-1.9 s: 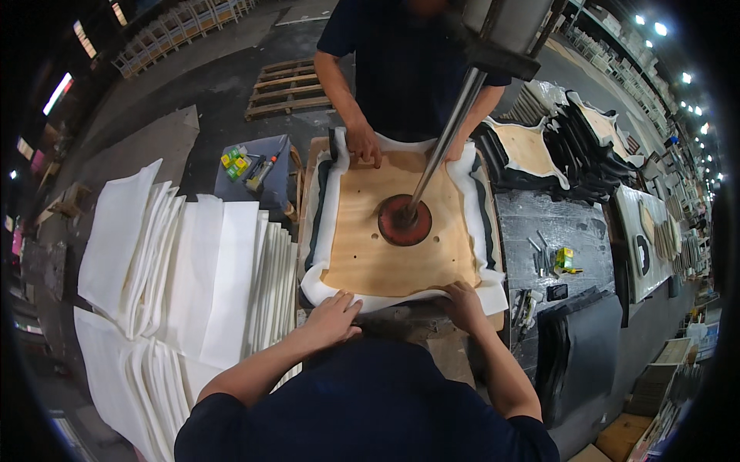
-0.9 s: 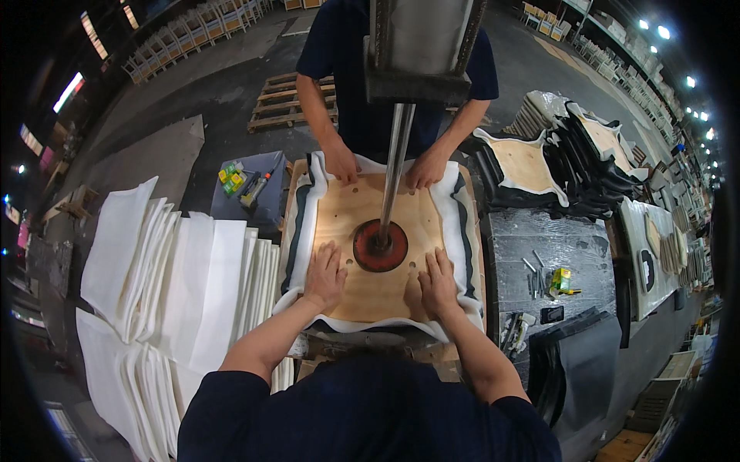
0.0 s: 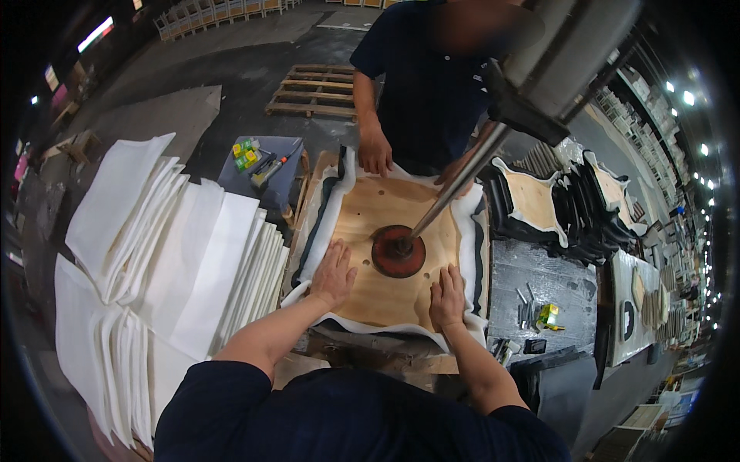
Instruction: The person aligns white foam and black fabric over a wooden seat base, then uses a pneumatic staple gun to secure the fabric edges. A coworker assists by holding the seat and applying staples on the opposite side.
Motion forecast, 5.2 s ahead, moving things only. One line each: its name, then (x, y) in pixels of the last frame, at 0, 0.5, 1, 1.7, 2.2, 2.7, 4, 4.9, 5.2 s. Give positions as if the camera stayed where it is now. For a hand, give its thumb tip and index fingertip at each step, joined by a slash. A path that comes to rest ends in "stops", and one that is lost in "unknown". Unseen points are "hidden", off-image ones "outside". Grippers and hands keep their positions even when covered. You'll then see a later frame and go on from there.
black fabric cover: (376, 340) (376, 340) (376, 340) (376, 340) (376, 340) (360, 332) (376, 331) (382, 335) (386, 335)
left hand: (355, 268)/(348, 246) (359, 277)/(351, 255) (358, 270)/(350, 248) (325, 331)/(336, 339) (325, 311)/(337, 325) (330, 308)/(346, 329) (368, 325)/(375, 342) (372, 324)/(374, 347) (372, 320)/(376, 343)
right hand: (434, 283)/(443, 267) (435, 291)/(446, 272) (432, 283)/(445, 265) (428, 358)/(429, 353) (379, 353)/(379, 341) (369, 337)/(373, 330) (385, 336)/(385, 332) (388, 335)/(389, 332) (394, 339)/(394, 332)

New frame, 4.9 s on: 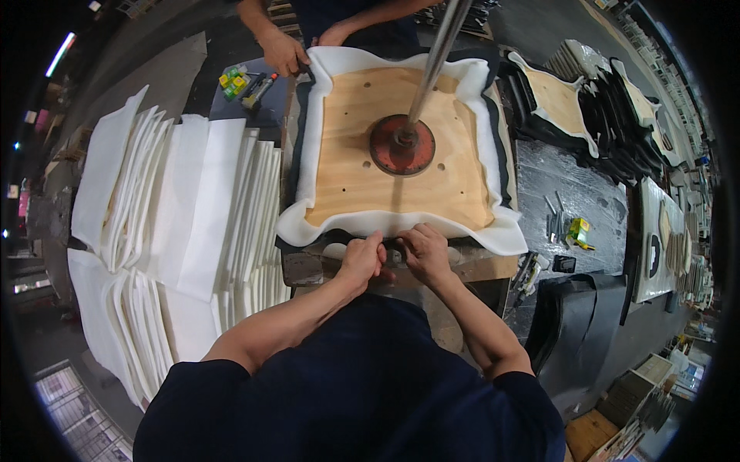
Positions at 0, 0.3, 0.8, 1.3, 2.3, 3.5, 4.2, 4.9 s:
black fabric cover: (391, 241) (395, 242) (419, 242) (418, 236) (402, 239) (411, 241) (421, 238) (407, 240)
white foam sheet: (391, 223) (396, 223) (411, 230) (410, 222) (401, 225) (410, 232) (421, 226) (427, 235)
left hand: (380, 229)/(383, 257) (380, 224)/(386, 252) (396, 233)/(409, 259) (414, 228)/(424, 247) (423, 225)/(431, 237) (427, 234)/(432, 254) (428, 228)/(434, 248) (446, 253)/(448, 258)
right hand: (399, 241)/(401, 237) (407, 246)/(406, 237) (439, 240)/(439, 236) (438, 247)/(434, 241) (436, 242)/(431, 235) (445, 252)/(440, 239) (520, 229)/(522, 221) (494, 230)/(504, 234)

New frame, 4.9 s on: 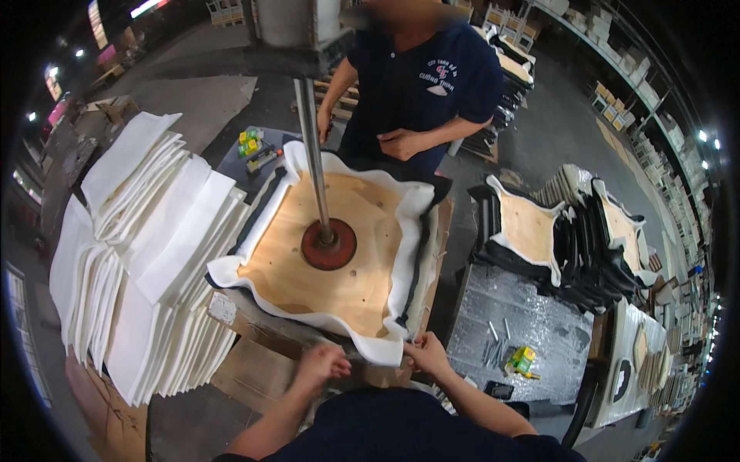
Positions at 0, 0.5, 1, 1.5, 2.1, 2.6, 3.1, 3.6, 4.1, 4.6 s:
black fabric cover: (310, 325) (316, 327) (319, 328) (329, 325) (321, 337) (315, 335) (313, 338) (309, 335) (305, 339) (307, 332)
left hand: (341, 347)/(346, 353) (376, 333)/(385, 348) (387, 348)/(395, 356) (399, 345)/(406, 353) (400, 359)/(397, 366) (393, 354)/(389, 374) (376, 343)/(385, 362) (371, 355)/(376, 355) (366, 350)/(375, 378) (370, 341)/(379, 363)
right hand: (400, 342)/(412, 348) (398, 332)/(403, 347) (399, 334)/(409, 340) (404, 337)/(410, 346) (402, 346)/(397, 360) (386, 348)/(391, 366) (381, 353)/(386, 368) (375, 351)/(380, 370) (375, 354)/(384, 381) (374, 351)/(374, 363)

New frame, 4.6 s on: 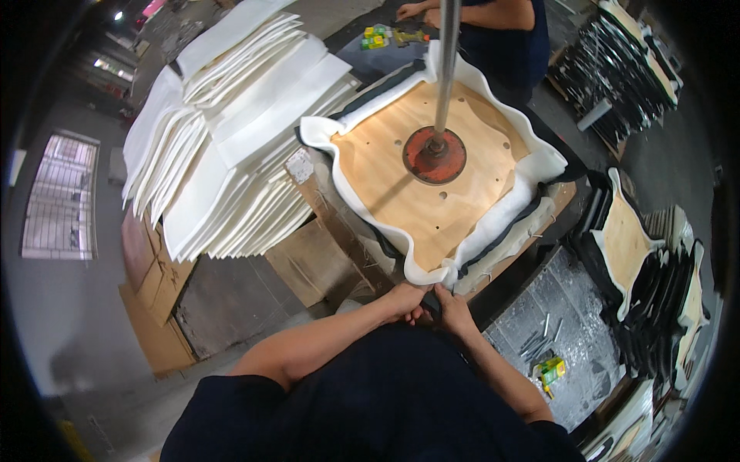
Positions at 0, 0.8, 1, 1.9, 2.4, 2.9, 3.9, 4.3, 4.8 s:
grey pneumatic staple gun: hidden hidden hidden hidden (486, 373) (486, 358) (402, 342) (397, 305) (417, 297)
black fabric cover: (377, 238) (385, 245) (380, 238) (378, 232) (387, 227) (378, 231) (376, 227) (379, 231) (392, 234)
white foam sheet: (384, 228) (384, 228) (384, 228) (391, 218) (404, 226) (398, 220) (423, 239) (427, 246) (442, 240)
left hand: (436, 273)/(432, 300) (415, 286)/(407, 304) (386, 232)/(384, 258) (386, 222)/(381, 251) (396, 267)/(413, 254) (389, 249)/(401, 236) (407, 259)/(412, 246) (415, 257)/(417, 247) (431, 255)/(431, 246)
right hand: (434, 285)/(427, 297) (413, 319)/(414, 320) (389, 280)/(389, 261) (386, 268)/(391, 252) (441, 364)/(447, 363) (474, 358)/(480, 367) (398, 335)/(410, 339) (383, 301)/(400, 300) (403, 295)/(419, 295)

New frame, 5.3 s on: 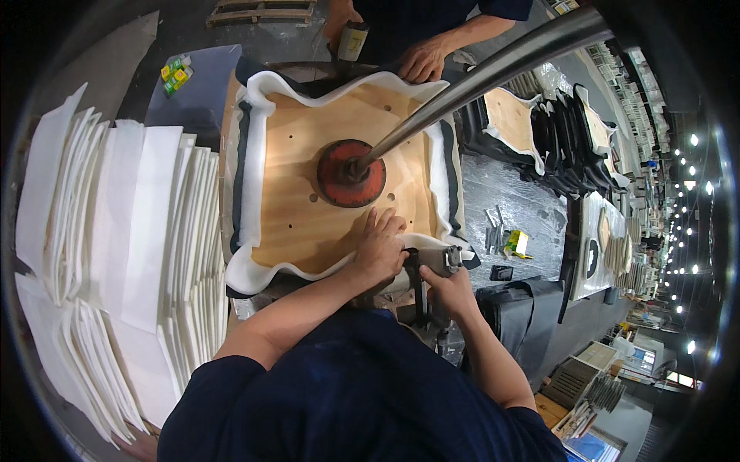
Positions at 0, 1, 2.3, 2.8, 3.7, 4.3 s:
grey pneumatic staple gun: (435, 264) (428, 256) (430, 253) (427, 253) (350, 286) (346, 277)
black fabric cover: (356, 271) (353, 280) (333, 279) (334, 277) (337, 265) (334, 269)
white foam sheet: (408, 240) (344, 276) (337, 268) (338, 266) (341, 255) (340, 256)
left hand: (406, 256)/(399, 249) (397, 258)/(400, 247) (312, 282)/(312, 273) (318, 278)/(308, 270) (328, 265)/(317, 265) (328, 266)/(318, 267)
right hand: (420, 268)/(423, 267) (417, 267)/(420, 268) (411, 258)/(420, 254) (409, 260)/(420, 257) (339, 294)/(347, 288) (329, 284)/(343, 276)

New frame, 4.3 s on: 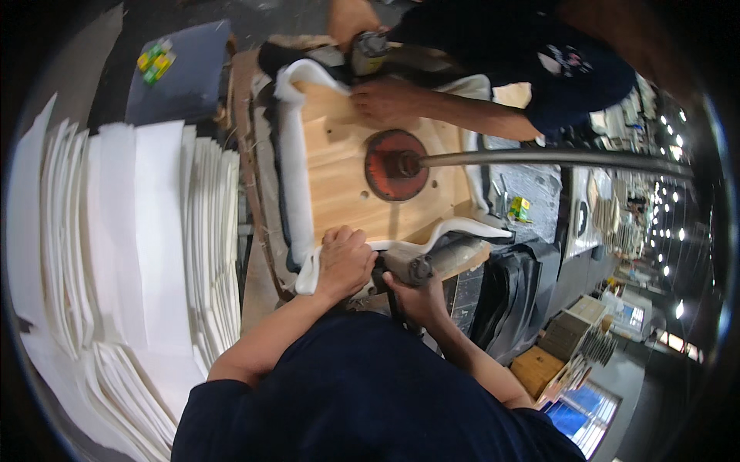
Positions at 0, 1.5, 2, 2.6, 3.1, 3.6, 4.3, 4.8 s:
grey pneumatic staple gun: (406, 269) (464, 237) (467, 243) (460, 238) (454, 247) (466, 256) (453, 252) (451, 246)
black fabric cover: (383, 259) (376, 255) (377, 252) (375, 254) (371, 258) (412, 250) (368, 258) (369, 258)
white foam sheet: (387, 245) (438, 224) (437, 219) (435, 223) (432, 226) (421, 232) (428, 227) (427, 227)
left hand: (376, 256)/(366, 258) (432, 236)/(439, 218) (430, 244)/(424, 231) (431, 245)/(426, 235) (423, 245)/(419, 240) (410, 263)/(410, 247) (421, 246)/(414, 243) (420, 249)/(413, 241)
right hand: (383, 275)/(391, 264) (451, 250)/(455, 244) (455, 251)/(457, 240) (445, 251)/(450, 237) (440, 259)/(446, 242) (449, 265)/(452, 252) (437, 262)/(439, 253) (433, 256)/(440, 249)

